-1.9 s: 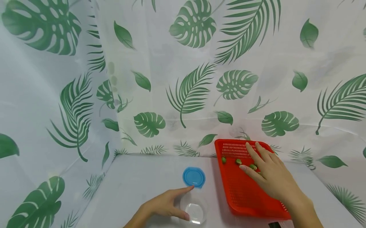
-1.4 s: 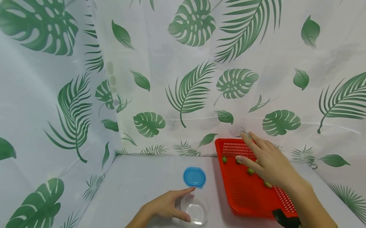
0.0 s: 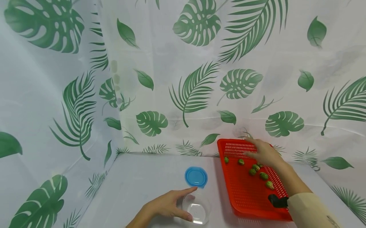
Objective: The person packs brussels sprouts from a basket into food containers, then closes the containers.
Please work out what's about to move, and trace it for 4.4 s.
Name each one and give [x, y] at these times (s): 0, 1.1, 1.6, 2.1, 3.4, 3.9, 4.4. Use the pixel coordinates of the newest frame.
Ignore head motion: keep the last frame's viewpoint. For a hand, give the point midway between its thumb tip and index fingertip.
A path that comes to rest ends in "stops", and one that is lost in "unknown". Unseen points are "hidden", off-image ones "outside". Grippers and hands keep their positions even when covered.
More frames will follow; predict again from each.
right hand: [249, 147] [252, 160] [253, 166] [254, 169] [257, 175] [256, 175] [253, 172]

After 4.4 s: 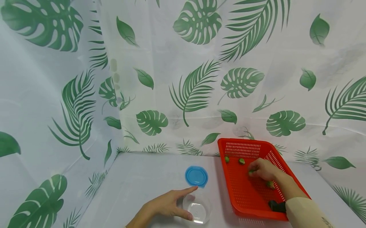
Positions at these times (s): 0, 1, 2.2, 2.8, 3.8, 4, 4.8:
green brussels sprout: [251, 173] [246, 154] [237, 148] [228, 159] [220, 170] [218, 172] [199, 191]
right hand: [253, 172] [249, 153] [240, 148] [232, 160] [225, 170] [223, 173] [203, 193]

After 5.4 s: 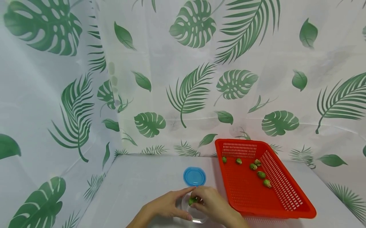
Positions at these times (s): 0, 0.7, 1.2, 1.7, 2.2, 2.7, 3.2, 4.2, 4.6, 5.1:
green brussels sprout: [193, 201] [189, 207] [188, 208] [188, 208] [189, 208] [194, 207] stops
right hand: [196, 203] [193, 207] [194, 208] [193, 208] [193, 206] [198, 198] [209, 189] [234, 160] [236, 152] [237, 145]

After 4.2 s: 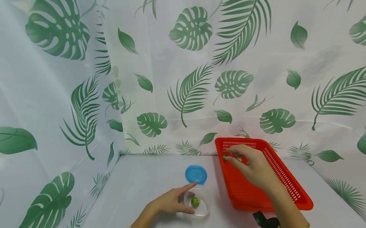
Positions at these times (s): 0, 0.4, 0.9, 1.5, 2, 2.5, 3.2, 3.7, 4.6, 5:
right hand: [232, 155] [233, 147] [235, 142] [235, 144] [233, 148] [232, 152] [232, 156] [232, 157] [231, 159] [234, 161]

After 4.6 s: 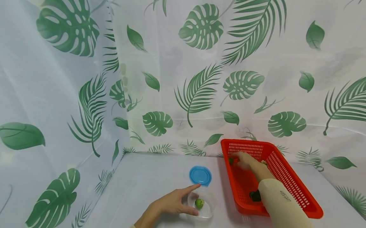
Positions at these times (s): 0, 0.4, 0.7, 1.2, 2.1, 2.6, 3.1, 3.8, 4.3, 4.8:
green brussels sprout: [231, 161] [232, 163] [232, 164] [232, 163] [235, 167] [235, 168] [235, 168] [236, 163] [239, 160] [237, 150]
right hand: [237, 161] [239, 164] [240, 164] [239, 164] [239, 166] [240, 167] [240, 167] [239, 163] [241, 159] [238, 150]

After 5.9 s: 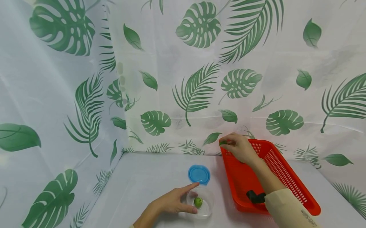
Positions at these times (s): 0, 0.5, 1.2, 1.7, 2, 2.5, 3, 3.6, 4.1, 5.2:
green brussels sprout: [222, 143] [218, 144] [210, 149] [207, 157] [206, 163] [208, 168] [208, 172] [203, 181] [200, 186] [200, 199]
right hand: [226, 143] [222, 145] [215, 151] [213, 158] [212, 164] [213, 169] [213, 172] [207, 180] [205, 186] [202, 199]

